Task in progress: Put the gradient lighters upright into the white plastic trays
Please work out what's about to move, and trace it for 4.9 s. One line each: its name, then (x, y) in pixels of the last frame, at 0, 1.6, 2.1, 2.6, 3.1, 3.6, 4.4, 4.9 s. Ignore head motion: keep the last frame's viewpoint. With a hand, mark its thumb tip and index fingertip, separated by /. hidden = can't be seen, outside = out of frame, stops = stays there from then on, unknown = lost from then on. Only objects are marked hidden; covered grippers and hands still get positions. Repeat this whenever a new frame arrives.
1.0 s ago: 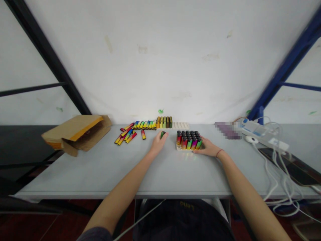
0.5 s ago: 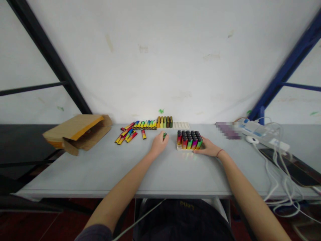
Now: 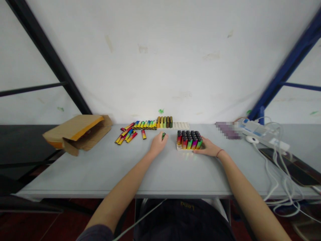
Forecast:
green gradient lighter: (164, 136) (178, 140) (180, 142) (180, 142) (180, 142) (179, 139) stops
red-yellow gradient lighter: (144, 135) (144, 135) (151, 136) (157, 137) (163, 134) (166, 136) stops
left hand: (166, 135)/(165, 139) (179, 143)/(179, 138) (148, 130)/(146, 128) (157, 138)/(156, 139) (167, 134)/(167, 137) (170, 136)/(166, 139) stops

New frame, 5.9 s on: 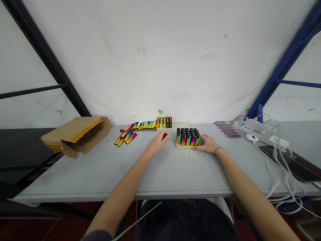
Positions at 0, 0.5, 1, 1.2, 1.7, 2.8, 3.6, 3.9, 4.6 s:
red-yellow gradient lighter: (165, 136) (169, 137) (175, 140) (178, 140) stops
bunch of loose gradient lighters: (125, 138) (125, 138) (125, 138) (125, 138) (124, 138) (148, 138) (147, 143) stops
red-yellow gradient lighter: hidden hidden hidden hidden hidden hidden (144, 130) (148, 126) (157, 130)
left hand: (168, 136)/(167, 138) (172, 136)/(173, 135) (178, 141)/(180, 138) (178, 141)/(179, 137) (140, 129)/(135, 124) (153, 136)/(146, 132) (143, 130)/(144, 129) (152, 128)/(151, 125) (163, 127)/(160, 130)

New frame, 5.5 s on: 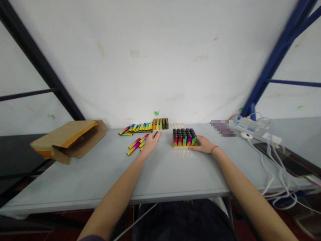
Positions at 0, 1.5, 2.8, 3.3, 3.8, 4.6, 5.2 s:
white tray filled with gradient lighters: (184, 139) (184, 139) (184, 139) (184, 139) (184, 139) (194, 137) (207, 136)
red-yellow gradient lighter: (155, 135) (152, 135) (153, 132) (151, 132) (159, 134) (185, 140) (197, 137)
left hand: (161, 132)/(157, 139) (149, 129)/(152, 139) (155, 131)/(155, 135) (154, 131)/(154, 134) (164, 133)/(160, 131) (142, 136)/(139, 134) (184, 136)/(182, 130)
right hand: (188, 148)/(190, 142) (189, 148)/(190, 142) (188, 148)/(190, 142) (188, 148)/(191, 142) (188, 148)/(191, 142) (198, 147)/(198, 138) (210, 146)/(210, 136)

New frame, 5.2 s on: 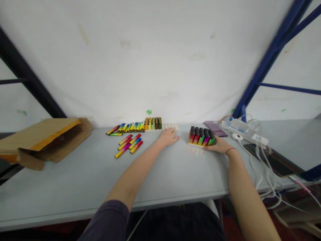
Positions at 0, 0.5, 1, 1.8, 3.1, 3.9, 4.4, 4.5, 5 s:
white tray filled with gradient lighters: (202, 137) (194, 132) (173, 124) stops
red-yellow gradient lighter: (192, 139) (185, 133) (166, 126) stops
white plastic slotted tray: (171, 127) (169, 144) stops
red-yellow gradient lighter: (125, 139) (125, 139) (125, 139) hidden (150, 139) (152, 139) (153, 138) (153, 137) (161, 138)
left hand: (179, 136)/(177, 131) (171, 155)/(176, 152) (171, 156)/(176, 152) (141, 136)/(142, 136) (155, 137)/(150, 143) (155, 138)/(153, 141) (157, 138)/(154, 136) (157, 137)/(154, 133) (161, 136)/(162, 133)
right hand: (204, 147)/(205, 136) (195, 141)/(198, 138) (176, 131)/(179, 128) (174, 147)/(175, 135) (177, 154)/(177, 140) stops

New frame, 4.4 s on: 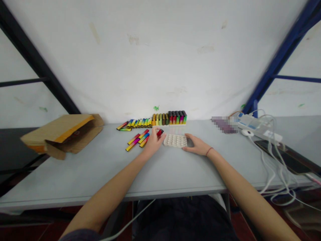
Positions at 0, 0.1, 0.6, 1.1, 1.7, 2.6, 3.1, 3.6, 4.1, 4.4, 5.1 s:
white plastic slotted tray: (175, 141) (175, 140) (175, 140) (179, 141) (178, 141) (178, 143) (181, 144) (179, 143) (172, 147) (171, 148) (177, 146)
red-yellow gradient lighter: (160, 133) (159, 132) (168, 133) (183, 132) (184, 133) (170, 132) (170, 138) (170, 143) (167, 149) (167, 150) (167, 145)
red-yellow gradient lighter: (143, 143) (143, 143) (143, 143) (143, 143) (143, 143) (143, 143) (143, 143) (143, 143) (143, 143) (147, 141) (178, 126)
left hand: (164, 133)/(160, 131) (163, 133)/(160, 128) (167, 131)/(169, 128) (182, 130)/(184, 127) (184, 132)/(187, 127) (180, 147)/(174, 147) (168, 148)/(167, 138) (174, 153)/(172, 139) (164, 160)/(160, 146) (168, 158)/(162, 142) (168, 154)/(167, 140)
right hand: (183, 149)/(183, 135) (183, 149)/(183, 135) (182, 149)/(183, 134) (182, 149)/(184, 131) (182, 149)/(184, 131) (179, 143)/(179, 141) (183, 142)/(178, 137) unknown

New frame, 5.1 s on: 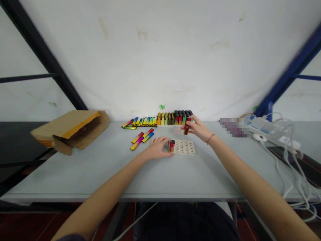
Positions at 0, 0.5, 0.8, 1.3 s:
red-yellow gradient lighter: (187, 127) (197, 137) (200, 135) (196, 135)
right hand: (184, 122)/(187, 122) (194, 126)/(195, 137) (199, 126)/(197, 137) (194, 127)/(192, 133)

